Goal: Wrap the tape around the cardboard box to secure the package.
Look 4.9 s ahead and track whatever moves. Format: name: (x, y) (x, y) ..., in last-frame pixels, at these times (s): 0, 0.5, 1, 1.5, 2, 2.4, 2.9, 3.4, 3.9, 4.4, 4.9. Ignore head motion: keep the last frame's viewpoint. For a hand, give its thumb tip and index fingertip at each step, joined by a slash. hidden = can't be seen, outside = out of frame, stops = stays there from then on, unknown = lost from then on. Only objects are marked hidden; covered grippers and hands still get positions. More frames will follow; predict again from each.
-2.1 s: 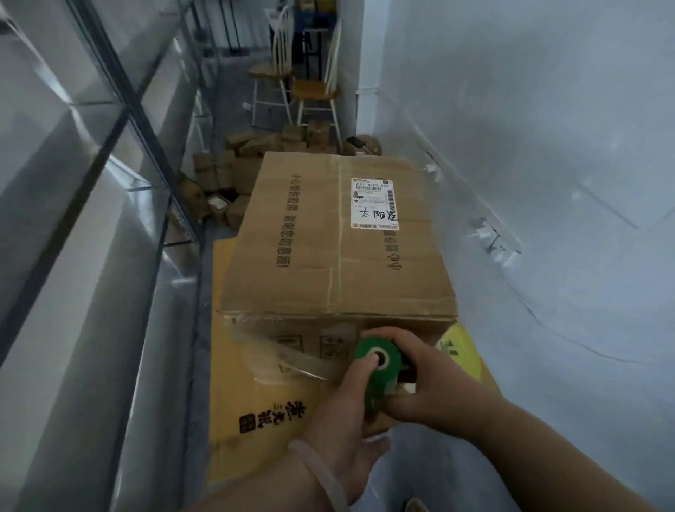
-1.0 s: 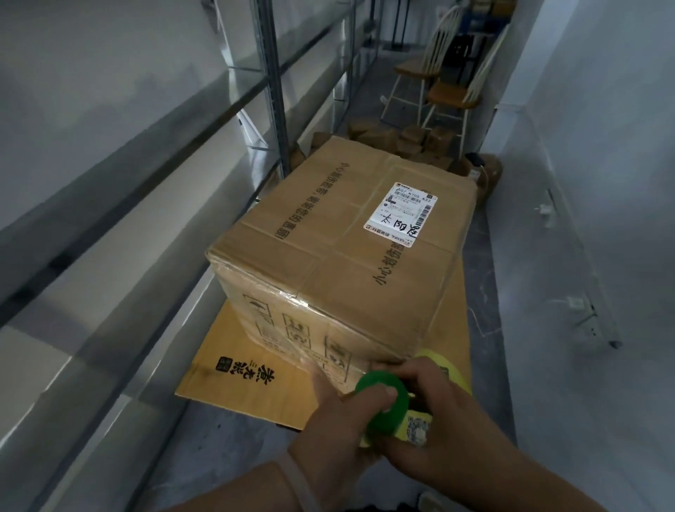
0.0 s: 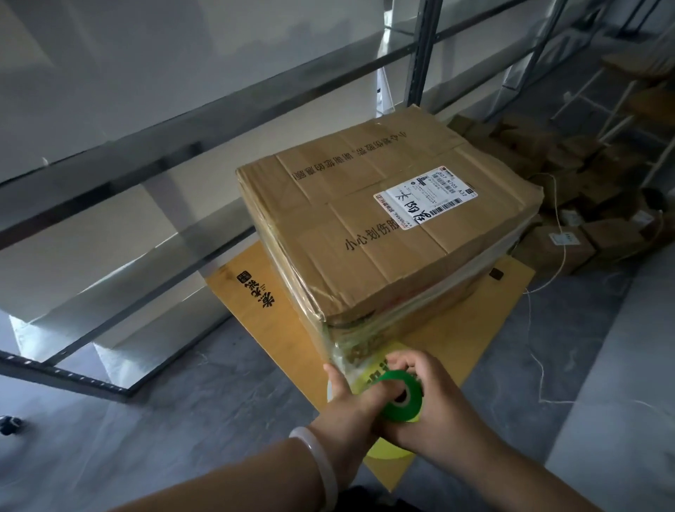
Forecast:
green roll of clear wrapping tape: (397, 396) (411, 361) (435, 345) (453, 320) (472, 304) (495, 289) (517, 282) (534, 230) (508, 205) (486, 192) (463, 168)
left hand: (410, 396)/(337, 351) (420, 366)/(368, 344) (447, 329)/(388, 328) (471, 316)/(411, 312) (492, 284)/(411, 318) (487, 285)/(449, 328) (509, 275)/(471, 323) (541, 207)/(492, 266) (524, 183)/(477, 232) (493, 172)/(466, 229) (455, 161)/(459, 203)
right hand: (366, 424)/(388, 369) (391, 380)/(388, 337) (448, 364)/(404, 327) (467, 347)/(419, 308) (515, 313)/(452, 291) (550, 290)/(484, 276) (567, 281)/(507, 269) (568, 216)/(530, 212) (528, 206)/(504, 196) (508, 182)/(483, 189) (477, 150)/(458, 159)

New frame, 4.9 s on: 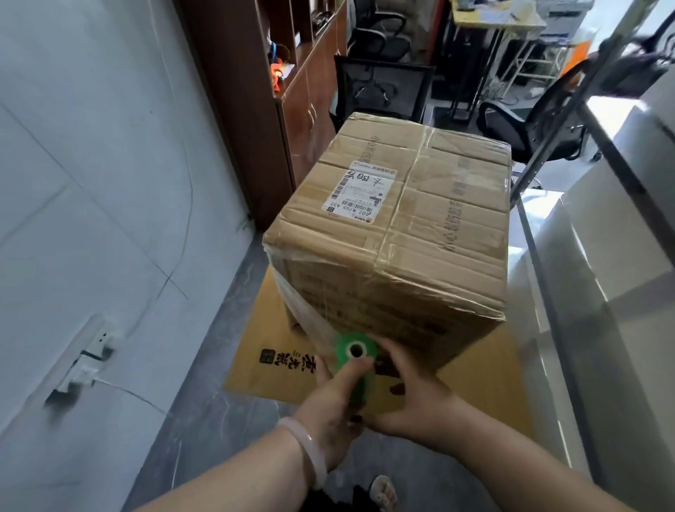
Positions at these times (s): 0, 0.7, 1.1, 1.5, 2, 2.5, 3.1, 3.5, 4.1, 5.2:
green roll of clear wrapping tape: (356, 362) (402, 396) (435, 391) (475, 380) (491, 341) (464, 344) (443, 345) (451, 336) (469, 332) (497, 289)
left hand: (374, 360)/(336, 345) (410, 385)/(362, 353) (447, 376)/(371, 357) (482, 367)/(399, 362) (500, 331)/(417, 338) (489, 335)/(411, 326) (460, 338)/(381, 327) (472, 323)/(385, 347) (461, 319)/(401, 369) (505, 259)/(453, 324)
right hand: (354, 415)/(368, 336) (400, 438)/(408, 368) (437, 437)/(428, 356) (490, 419)/(473, 354) (502, 381)/(478, 324) (476, 379)/(448, 322) (449, 375)/(425, 325) (491, 354)/(441, 321) (524, 345)/(454, 321) (536, 273)/(487, 279)

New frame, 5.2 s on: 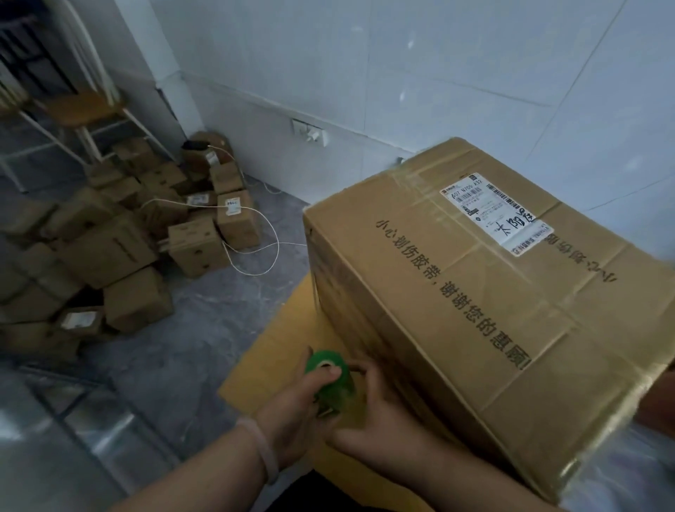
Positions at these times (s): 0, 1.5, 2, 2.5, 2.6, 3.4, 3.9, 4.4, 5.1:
green roll of clear wrapping tape: (329, 378) outside outside (577, 508) (587, 506) (624, 457) (654, 407) (643, 387) outside
left hand: (350, 383)/(330, 356) outside/(376, 462) outside/(451, 477) (594, 504)/(482, 462) (581, 488)/(476, 461) (625, 434)/(545, 497) outside/(554, 443) (639, 375)/(550, 435) outside/(608, 433)
right hand: (319, 423)/(340, 360) outside outside outside/(562, 489) outside/(560, 474) outside/(607, 433) outside/(632, 398) outside/(643, 390) outside

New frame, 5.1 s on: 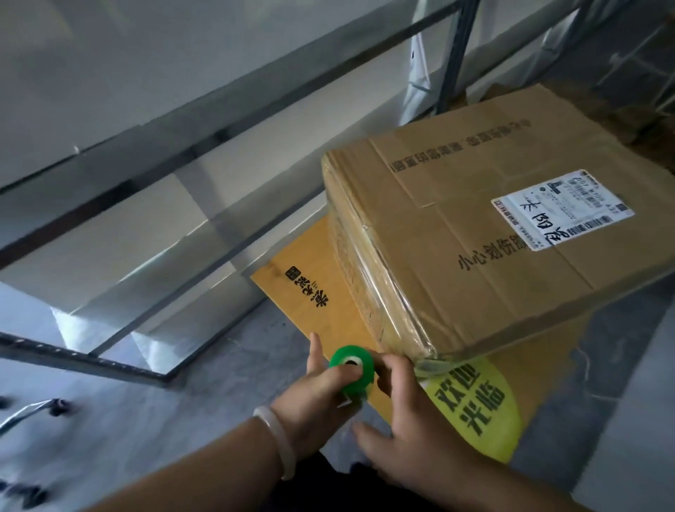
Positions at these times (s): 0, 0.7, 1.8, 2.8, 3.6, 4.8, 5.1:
green roll of clear wrapping tape: (352, 371) (394, 445) (512, 414) (537, 396) (607, 368) outside outside
left hand: (368, 383)/(330, 324) (412, 458)/(362, 378) (548, 420)/(447, 373) (563, 389)/(451, 381) (607, 353)/(530, 384) outside/(620, 274) outside/(622, 242)
right hand: (350, 421)/(358, 348) (387, 493)/(403, 425) (545, 460)/(495, 397) (582, 431)/(503, 381) outside/(587, 355) outside outside/(664, 234)

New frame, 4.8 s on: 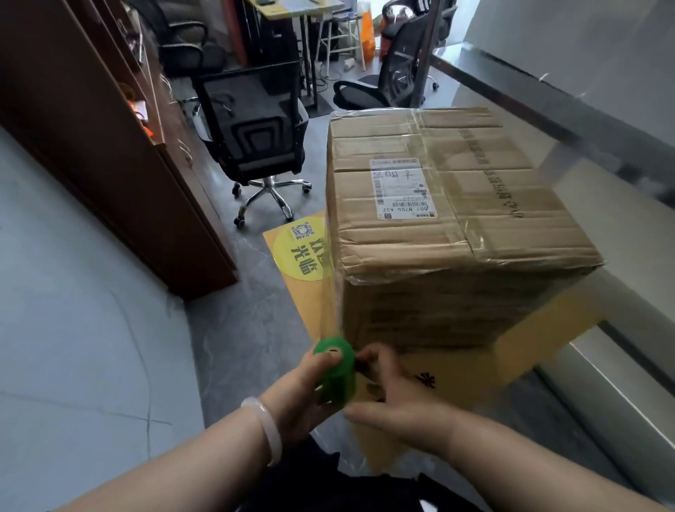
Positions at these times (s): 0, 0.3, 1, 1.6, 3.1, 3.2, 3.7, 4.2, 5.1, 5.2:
green roll of clear wrapping tape: (334, 367) (374, 392) (430, 381) (476, 363) (534, 336) (540, 339) (587, 322) (590, 305) (544, 270) (551, 267)
left hand: (345, 365)/(351, 348) (385, 392)/(381, 356) (437, 384)/(443, 382) (484, 347)/(440, 342) (533, 329)/(472, 331) (538, 328)/(480, 342) (599, 297)/(519, 343) (579, 297)/(525, 342) (540, 270)/(530, 326) (540, 265)/(536, 328)
right hand: (339, 404)/(351, 350) (365, 431)/(371, 365) (409, 395)/(417, 351) (514, 402)/(482, 341) (607, 344)/(529, 313) (626, 344)/(527, 318) (642, 326)/(574, 307) (643, 313)/(591, 292) (582, 256)/(545, 276) (583, 251)/(552, 267)

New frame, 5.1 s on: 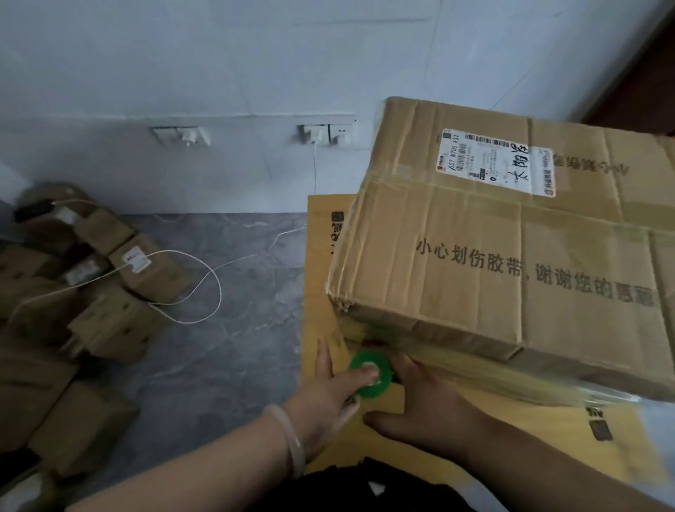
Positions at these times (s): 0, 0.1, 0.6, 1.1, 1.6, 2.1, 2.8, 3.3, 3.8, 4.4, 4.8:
green roll of clear wrapping tape: (370, 374) (370, 382) (399, 395) (456, 421) (488, 445) (560, 466) (666, 447) outside (661, 334) (640, 298) (647, 280)
left hand: (372, 368)/(327, 336) (376, 367)/(323, 338) (403, 384)/(354, 341) (460, 400)/(387, 396) (501, 432)/(423, 401) (595, 458)/(489, 435) outside/(570, 427) outside/(633, 361) outside/(593, 365) (631, 299)/(588, 316) outside/(593, 317)
right hand: (361, 413)/(360, 345) (366, 417)/(365, 358) (414, 449)/(392, 370) (539, 495)/(464, 403) (555, 498)/(482, 403) outside/(535, 434) outside/(652, 427) outside outside outside/(659, 296) outside/(634, 270)

